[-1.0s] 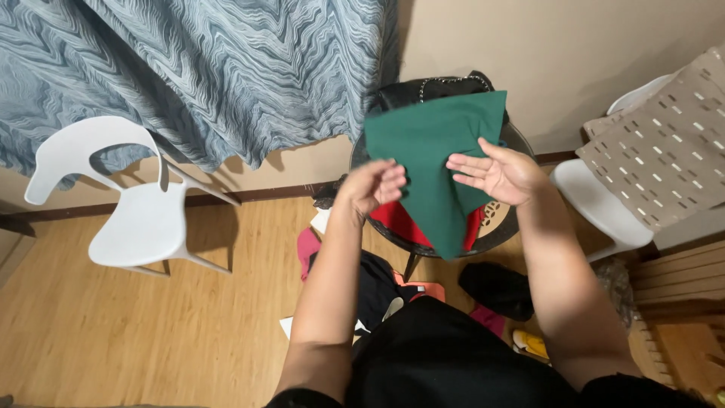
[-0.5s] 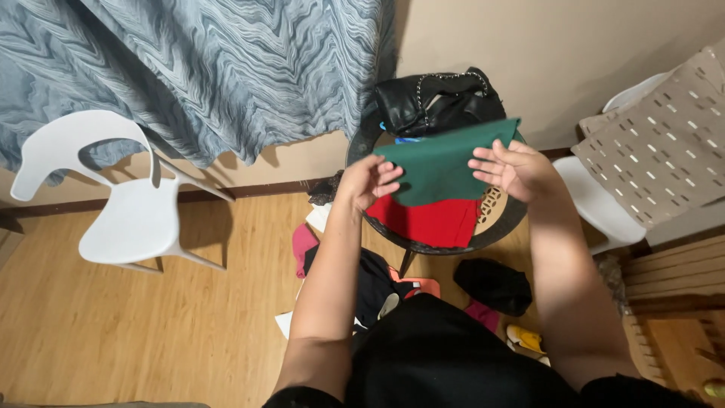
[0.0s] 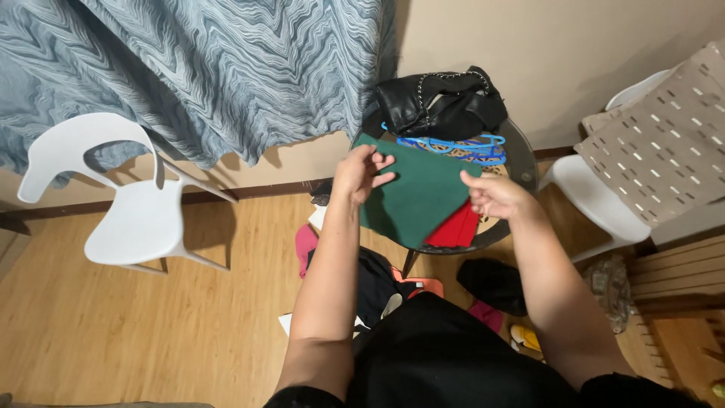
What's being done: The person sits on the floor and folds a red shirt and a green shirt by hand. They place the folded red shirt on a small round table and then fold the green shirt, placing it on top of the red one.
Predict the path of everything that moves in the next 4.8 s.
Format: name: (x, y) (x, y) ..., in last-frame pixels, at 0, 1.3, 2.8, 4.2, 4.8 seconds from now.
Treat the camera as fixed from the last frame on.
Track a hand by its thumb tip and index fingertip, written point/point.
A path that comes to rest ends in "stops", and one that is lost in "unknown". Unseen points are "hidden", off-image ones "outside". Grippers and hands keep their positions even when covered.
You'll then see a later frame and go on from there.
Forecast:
green shirt: (417, 190) (421, 191) (461, 152) (431, 212) (431, 197)
left hand: (373, 147)/(375, 149) (380, 146)/(382, 147) (412, 134)/(410, 140) (399, 203)/(408, 212) (391, 184)/(393, 190)
right hand: (465, 174)/(471, 181) (457, 186)/(452, 202) (501, 127)/(504, 130) (468, 220)/(472, 224) (467, 186)/(472, 178)

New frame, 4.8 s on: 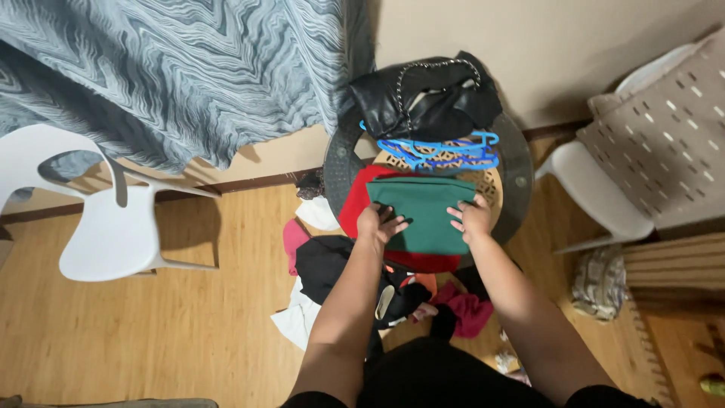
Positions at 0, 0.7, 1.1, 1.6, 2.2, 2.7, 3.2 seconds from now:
green shirt: (421, 213) (412, 211) (414, 211) (417, 208) (408, 205) (396, 215) (396, 215)
red shirt: (360, 206) (360, 206) (360, 206) (355, 212) (391, 247) (385, 256) (384, 256)
left hand: (376, 204)/(379, 207) (379, 195)/(382, 186) (367, 218)/(364, 210) (383, 237)/(386, 241) (352, 216)/(355, 213) (361, 226)/(363, 227) (356, 223)/(362, 221)
right hand: (461, 204)/(467, 194) (430, 200)/(428, 185) (443, 219)/(441, 206) (426, 246)/(424, 242) (437, 241)/(436, 236) (419, 239)/(416, 238) (426, 253)/(423, 250)

